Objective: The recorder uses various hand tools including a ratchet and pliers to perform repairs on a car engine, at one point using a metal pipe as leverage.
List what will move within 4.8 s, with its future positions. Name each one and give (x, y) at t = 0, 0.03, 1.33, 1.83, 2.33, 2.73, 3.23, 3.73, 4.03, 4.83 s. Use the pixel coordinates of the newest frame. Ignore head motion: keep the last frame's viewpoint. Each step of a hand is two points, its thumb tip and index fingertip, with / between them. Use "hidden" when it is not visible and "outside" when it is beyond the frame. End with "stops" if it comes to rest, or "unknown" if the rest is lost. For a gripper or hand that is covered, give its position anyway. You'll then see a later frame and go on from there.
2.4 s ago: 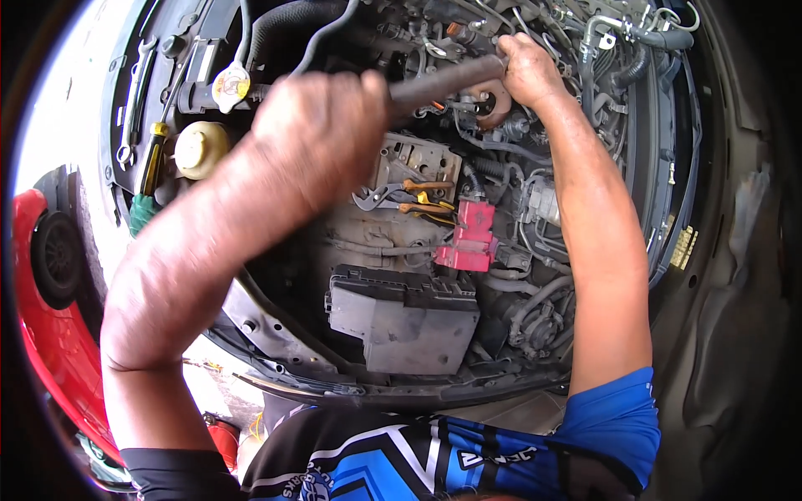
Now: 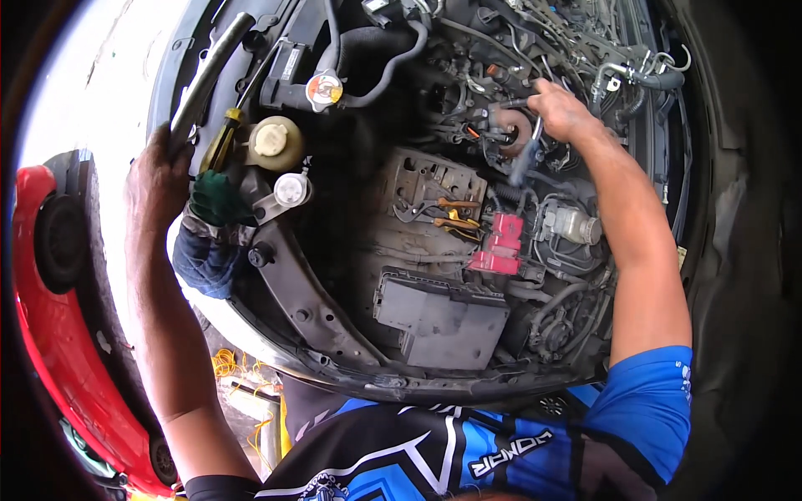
ratchet wrench: (528, 150) (522, 143) (513, 109) (543, 101) (510, 73) (223, 77) (239, 67) (227, 76) (213, 111) (213, 111)
green and grey rag: (221, 203) (221, 203) (221, 203) (221, 203) (221, 203) (221, 203) (221, 203) (221, 203) (238, 195) (278, 177)
left hand: (186, 147)/(172, 128) (187, 142)/(174, 122) (506, 143)/(497, 101) (533, 126)/(544, 104) (488, 101)/(510, 75) (210, 95)/(215, 55) (229, 87)/(225, 59) (220, 95)/(217, 71) (246, 180)/(221, 141) (296, 199)/(258, 148)
right hand: (544, 116)/(535, 111) (547, 117)/(537, 111) (529, 126)/(531, 105) (519, 108)/(543, 93) (533, 98)/(540, 96) (528, 94)/(534, 91) (539, 97)/(543, 97) (537, 93)/(548, 98) (540, 104)/(538, 93) (529, 97)/(534, 96)

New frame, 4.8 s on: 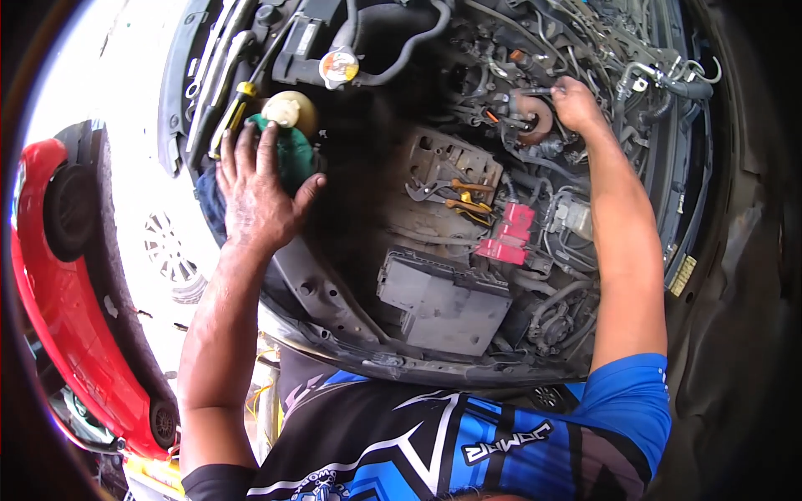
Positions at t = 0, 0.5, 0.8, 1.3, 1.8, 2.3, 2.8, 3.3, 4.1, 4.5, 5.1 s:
green and grey rag: (288, 153) (296, 148) (279, 147) (284, 148) (280, 151) (272, 148) (281, 152) (264, 135) stops
left hand: (306, 175)/(269, 123) (308, 168)/(290, 123) (299, 189)/(302, 143) (310, 173)/(309, 145) (301, 179)/(300, 145) (309, 176)/(305, 151) (304, 175)/(297, 147) (298, 149)/(282, 136) stops

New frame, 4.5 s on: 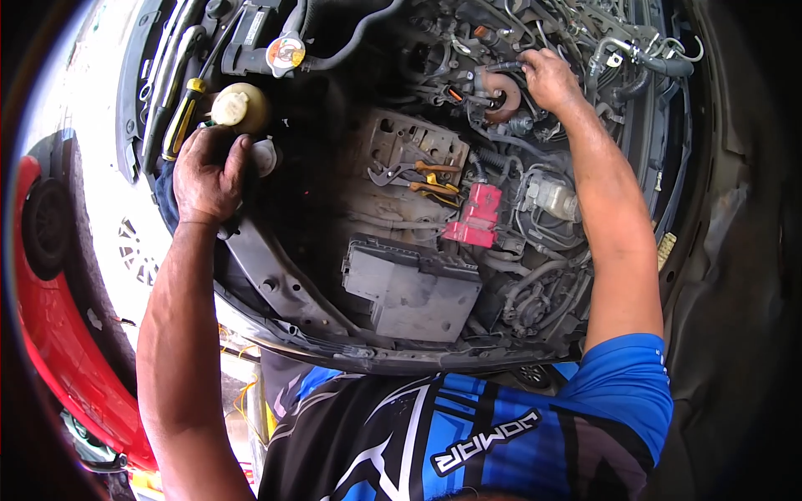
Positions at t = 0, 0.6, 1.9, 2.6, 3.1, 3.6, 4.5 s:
right hand: (522, 66)/(521, 55) (529, 62)/(533, 57) (531, 67)/(540, 61) (536, 65)/(544, 65) (532, 68)/(535, 61) (521, 67)/(524, 56) (508, 61)/(517, 63)

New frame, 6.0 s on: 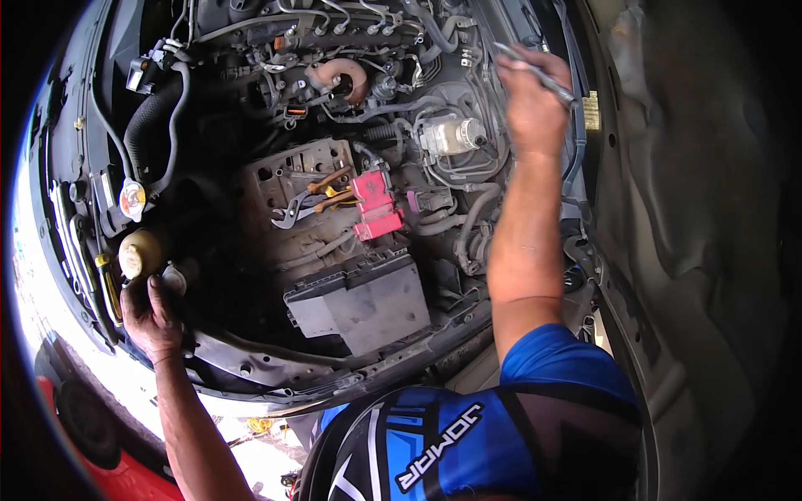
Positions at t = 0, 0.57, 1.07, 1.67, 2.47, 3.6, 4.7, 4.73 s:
ratchet wrench: (86, 269) (86, 269) (86, 269) (86, 269) (86, 269) (86, 269) (311, 70) (327, 60)
socket extension bar: (535, 71) (542, 78) (365, 64) (356, 60) (358, 68) (346, 75) (350, 66) (350, 65)
left hand: (151, 277)/(144, 276) (150, 277)/(145, 278) (157, 276)/(149, 278) (154, 276)/(146, 277) (154, 276)/(146, 278) (165, 276)/(152, 279) (318, 52)/(301, 79) (332, 49)/(314, 70)
right hand: (516, 61)/(516, 54) (521, 66)/(523, 62) (351, 64)/(357, 62) (359, 49)/(372, 49) (372, 59)/(382, 55) (360, 62)/(366, 60) (329, 74)/(337, 74) (327, 73)/(332, 75)

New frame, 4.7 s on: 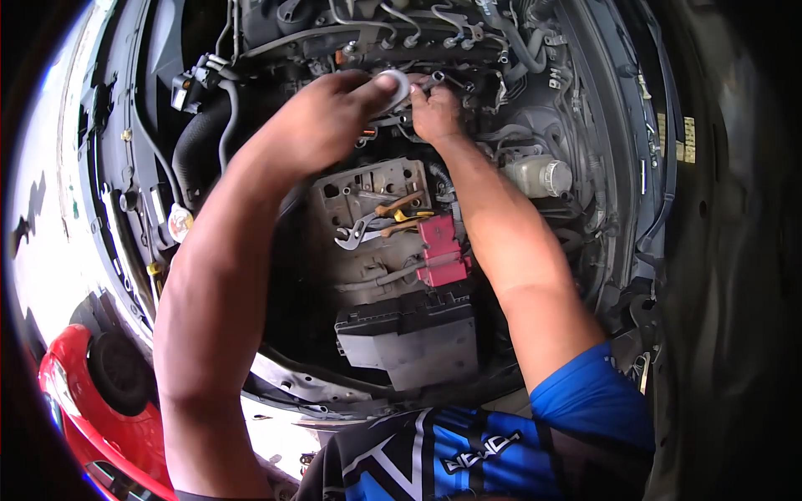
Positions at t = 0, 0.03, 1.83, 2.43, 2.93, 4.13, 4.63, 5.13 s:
ratchet wrench: (383, 95) (402, 84) (471, 137) (496, 137) (516, 122) (414, 107) (410, 105) (437, 120)
left hand: (389, 77)/(373, 102) (406, 73)/(388, 92) (473, 102)/(462, 93) (425, 193)/(404, 151) (218, 289)/(188, 273) (399, 153)/(385, 127) (390, 157)/(380, 129) (407, 168)/(394, 147)
right hand: (410, 87)/(420, 88) (408, 87)/(414, 88) (438, 86)/(429, 86) (454, 92)/(460, 65) (451, 81)/(452, 59) (426, 91)/(439, 82) (424, 81)/(431, 78) (423, 88)/(430, 83)

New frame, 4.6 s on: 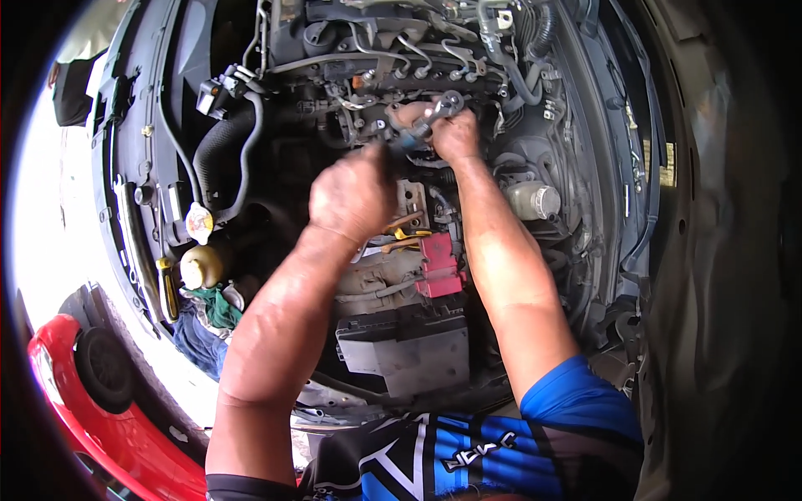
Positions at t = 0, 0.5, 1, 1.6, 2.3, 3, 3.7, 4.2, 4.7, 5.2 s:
ratchet wrench: (416, 132) (438, 146) (427, 121) (446, 129) (361, 238) (344, 192) (331, 192) (329, 195) (334, 191) (328, 194)
socket extension bar: hidden hidden hidden hidden (437, 113) (440, 116) (444, 106) (431, 117) (457, 106) (447, 108)
left hand: (396, 178)/(387, 152) (410, 189)/(399, 169) (417, 142)/(427, 113) (439, 157)/(455, 107) (355, 266)/(353, 208) (333, 215)/(339, 170) (323, 216)/(330, 172) (320, 215)/(328, 175) stops
right hand: (427, 109)/(434, 106) (426, 115)/(432, 111) (427, 115)/(425, 111) (432, 116)/(436, 110) (459, 104)/(459, 98) (453, 111)/(457, 97) (443, 109)/(450, 99) (439, 108)/(448, 97) (436, 105)/(442, 99) (425, 115)/(427, 108)

